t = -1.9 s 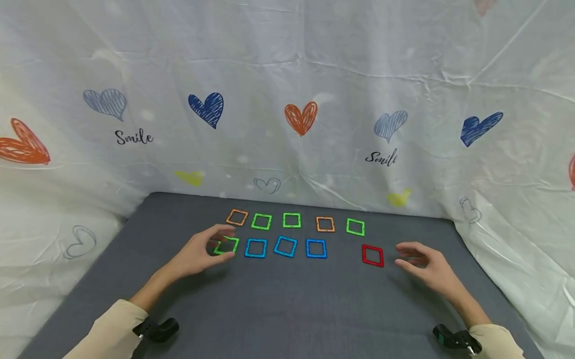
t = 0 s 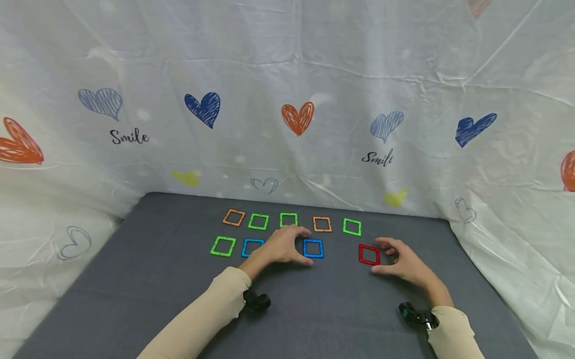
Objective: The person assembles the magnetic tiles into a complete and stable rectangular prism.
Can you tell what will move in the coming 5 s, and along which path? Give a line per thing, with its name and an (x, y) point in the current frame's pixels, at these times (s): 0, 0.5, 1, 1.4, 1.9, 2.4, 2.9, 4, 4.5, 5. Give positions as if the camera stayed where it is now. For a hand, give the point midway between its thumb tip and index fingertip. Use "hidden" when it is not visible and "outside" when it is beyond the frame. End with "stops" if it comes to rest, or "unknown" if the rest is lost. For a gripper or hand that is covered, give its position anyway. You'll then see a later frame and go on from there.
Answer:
red square magnetic tile: (369, 254) (369, 254) (369, 256) (370, 256) (366, 252) (358, 247) (352, 248) (345, 251) (344, 253) (342, 255)
blue square magnetic tile: (313, 248) (313, 248) (313, 250) (312, 249) (315, 247) (320, 247) (324, 247) (325, 249) stops
right hand: (372, 255) (371, 258) (371, 258) (371, 258) (368, 254) (361, 249) (354, 250) (347, 252) (346, 253) (344, 256)

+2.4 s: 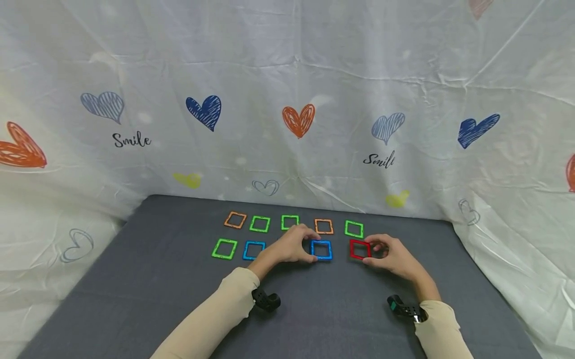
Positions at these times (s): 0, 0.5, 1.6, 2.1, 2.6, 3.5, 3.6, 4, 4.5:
red square magnetic tile: (360, 249) (354, 250) (347, 253) (346, 256) stops
left hand: (317, 250) (321, 251) (323, 252) (321, 254) (320, 255) (278, 255) (270, 256) (261, 256) (269, 248)
right hand: (363, 251) (356, 252) (349, 254) (348, 256) stops

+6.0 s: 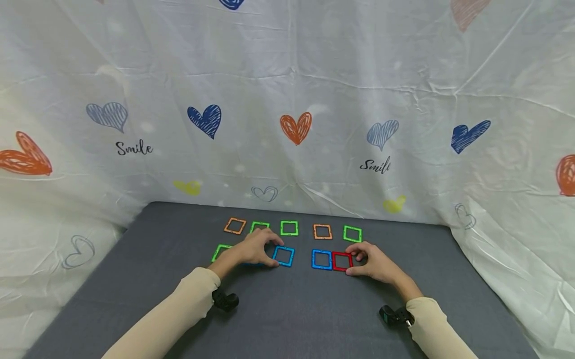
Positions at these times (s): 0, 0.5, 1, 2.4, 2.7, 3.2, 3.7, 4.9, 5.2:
light blue square magnetic tile: (283, 256) (286, 251) (285, 246) (296, 250) (299, 252) (302, 253) (305, 252) (310, 253) (311, 252)
left hand: (279, 256) (282, 251) (281, 246) (295, 249) (298, 250) (301, 252) (304, 251) (311, 249) (312, 248)

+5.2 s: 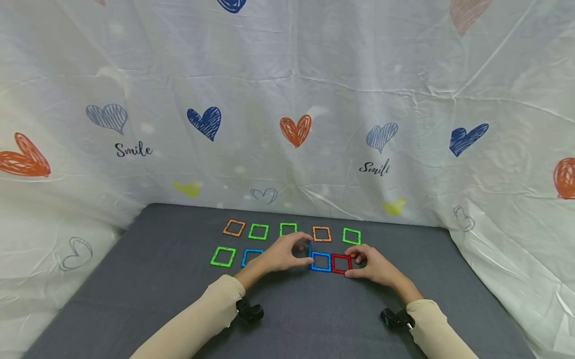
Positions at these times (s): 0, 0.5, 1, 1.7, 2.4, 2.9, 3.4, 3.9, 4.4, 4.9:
green square magnetic tile: (351, 236) (351, 236) (351, 236) (351, 236) (352, 236) (352, 236) (354, 238) (358, 237) (359, 242) (355, 250)
right hand: (343, 265) (345, 264) (354, 253) (359, 242) (353, 242) (353, 245) (356, 246) (360, 247) (363, 251) (361, 260)

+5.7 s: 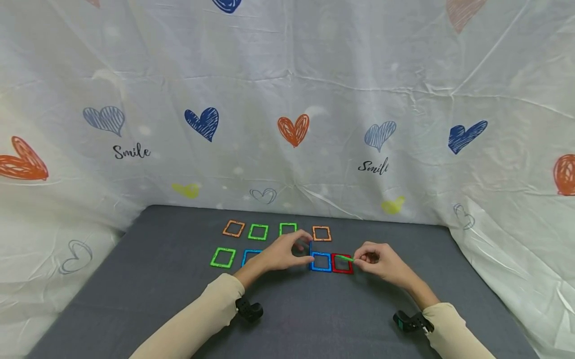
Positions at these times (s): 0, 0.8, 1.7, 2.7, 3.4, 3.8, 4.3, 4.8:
green square magnetic tile: (346, 258) (338, 267) (329, 269) (322, 267) stops
right hand: (354, 263) (343, 264) (335, 265) (326, 265) stops

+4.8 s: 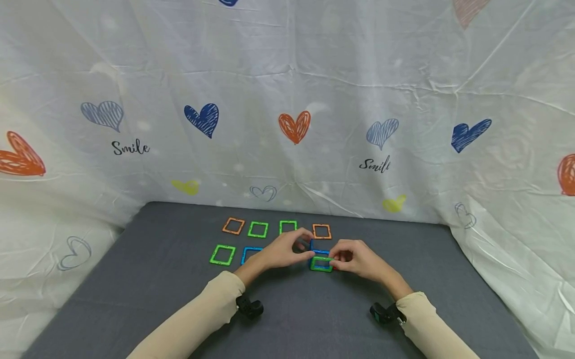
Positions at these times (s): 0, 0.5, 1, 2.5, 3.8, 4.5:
orange square magnetic tile: (322, 231) (322, 231) (322, 231) (322, 231) (326, 231) (336, 232)
right hand: (328, 264) (328, 264) (330, 265) (328, 236) (327, 239) (339, 239)

